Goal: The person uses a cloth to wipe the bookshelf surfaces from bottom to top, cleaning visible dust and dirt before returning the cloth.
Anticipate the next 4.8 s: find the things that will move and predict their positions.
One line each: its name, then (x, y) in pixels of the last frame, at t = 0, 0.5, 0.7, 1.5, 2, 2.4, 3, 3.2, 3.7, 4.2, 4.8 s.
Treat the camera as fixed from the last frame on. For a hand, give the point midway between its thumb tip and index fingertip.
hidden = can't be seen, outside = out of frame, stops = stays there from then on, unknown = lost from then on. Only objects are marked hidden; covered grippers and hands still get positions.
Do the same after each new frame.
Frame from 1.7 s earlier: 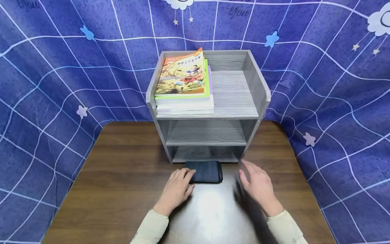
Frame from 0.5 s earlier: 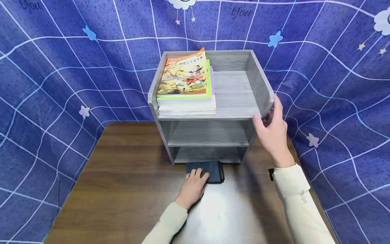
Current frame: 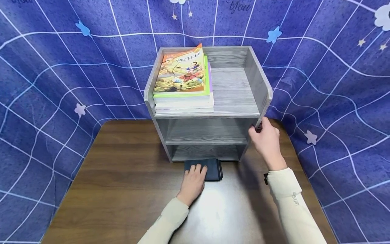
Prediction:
dark blue folded cloth: (203, 170) (203, 167) (206, 164) (181, 154) (182, 155) (182, 154) (184, 155) (196, 155) (215, 156) (227, 156) (182, 153)
left hand: (200, 172) (201, 166) (198, 164) (189, 155) (185, 152) (184, 153) (188, 151) (199, 152) (220, 153) (233, 153) (184, 150)

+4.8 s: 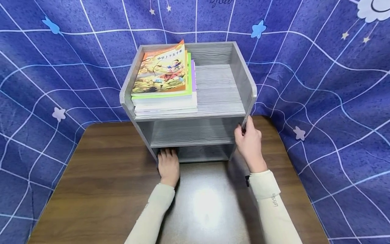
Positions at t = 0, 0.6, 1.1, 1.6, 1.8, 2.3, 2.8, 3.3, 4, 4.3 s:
dark blue folded cloth: (169, 156) (174, 157) (204, 156) (220, 154) (222, 153) (227, 153) (228, 152) (218, 153) (227, 151) (229, 151)
left hand: (171, 152) (176, 152) (206, 151) (219, 152) (220, 153) (222, 150) (227, 150) (214, 152) (224, 151) (226, 150)

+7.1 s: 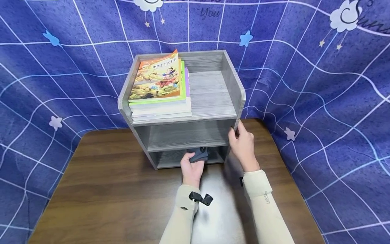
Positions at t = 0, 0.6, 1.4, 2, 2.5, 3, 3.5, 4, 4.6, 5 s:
dark blue folded cloth: (197, 155) (163, 157) (185, 158) (218, 153) (218, 151) (203, 152) (172, 155) (165, 157) (214, 154) (219, 152)
left hand: (190, 150) (153, 148) (176, 153) (214, 146) (211, 143) (197, 145) (167, 147) (161, 150) (209, 146) (214, 144)

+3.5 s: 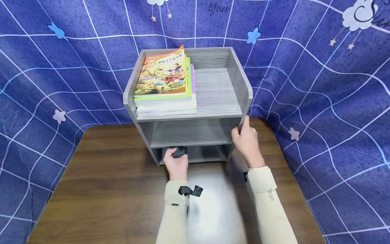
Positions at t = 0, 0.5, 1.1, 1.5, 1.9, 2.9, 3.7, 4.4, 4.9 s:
dark blue folded cloth: (175, 152) (168, 154) (218, 152) (223, 150) (224, 150) (188, 152) (165, 153) (176, 155) (194, 163)
left hand: (170, 144) (164, 147) (213, 144) (218, 143) (217, 141) (180, 146) (159, 147) (174, 154) (192, 166)

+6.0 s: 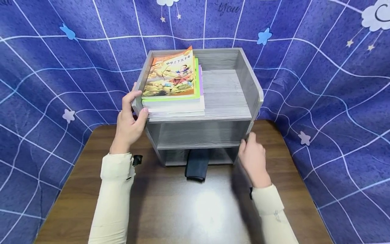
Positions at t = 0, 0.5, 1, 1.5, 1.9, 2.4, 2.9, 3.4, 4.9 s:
dark blue folded cloth: (197, 165) (196, 164) (205, 159) (215, 157) (215, 155) (186, 155) (167, 157) stops
right hand: (242, 138) (184, 173) (200, 157) (208, 156) (209, 154) (182, 157) (162, 159) (158, 159) (159, 157)

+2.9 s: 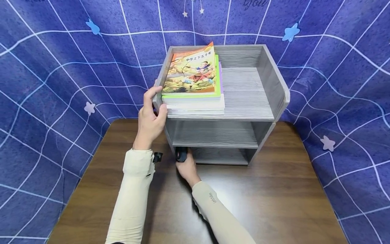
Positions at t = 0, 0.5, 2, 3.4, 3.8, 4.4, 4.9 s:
dark blue folded cloth: (181, 154) (180, 154) (179, 153) hidden (179, 137) (180, 138) (185, 139)

